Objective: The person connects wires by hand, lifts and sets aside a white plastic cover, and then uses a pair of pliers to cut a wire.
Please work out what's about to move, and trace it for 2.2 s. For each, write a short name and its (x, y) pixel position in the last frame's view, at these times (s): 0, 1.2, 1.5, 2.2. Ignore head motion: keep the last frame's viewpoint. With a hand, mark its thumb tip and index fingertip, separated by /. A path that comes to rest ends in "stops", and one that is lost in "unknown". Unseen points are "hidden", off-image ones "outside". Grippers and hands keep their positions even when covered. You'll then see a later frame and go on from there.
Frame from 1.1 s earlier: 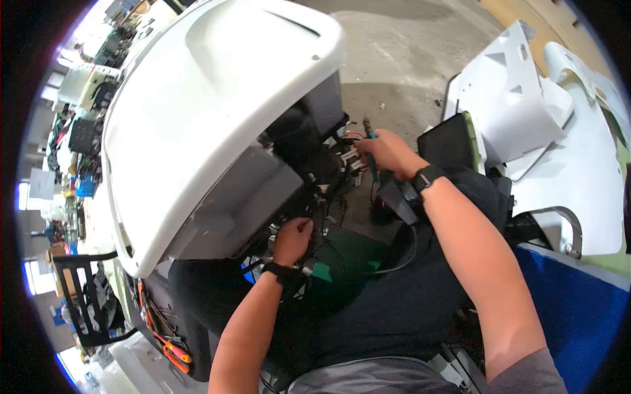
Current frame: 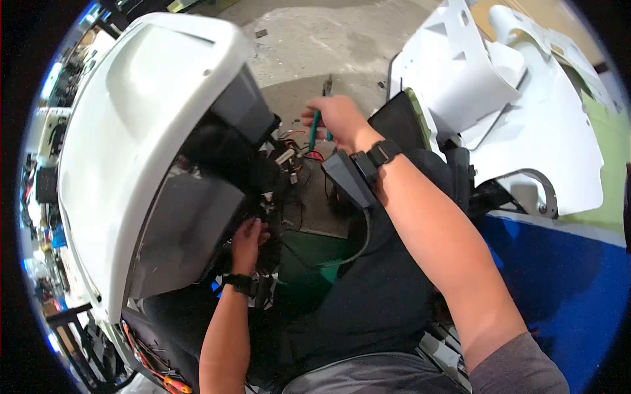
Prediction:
teal-handled pliers: (320, 108) (309, 61) (314, 95) (261, 115)
left hand: (257, 221)/(259, 220) (310, 253)/(311, 248) (298, 234)/(296, 232) (185, 292)/(187, 282)
right hand: (308, 106)/(304, 116) (298, 59)/(298, 65) (303, 92)/(300, 99) (242, 103)/(246, 111)

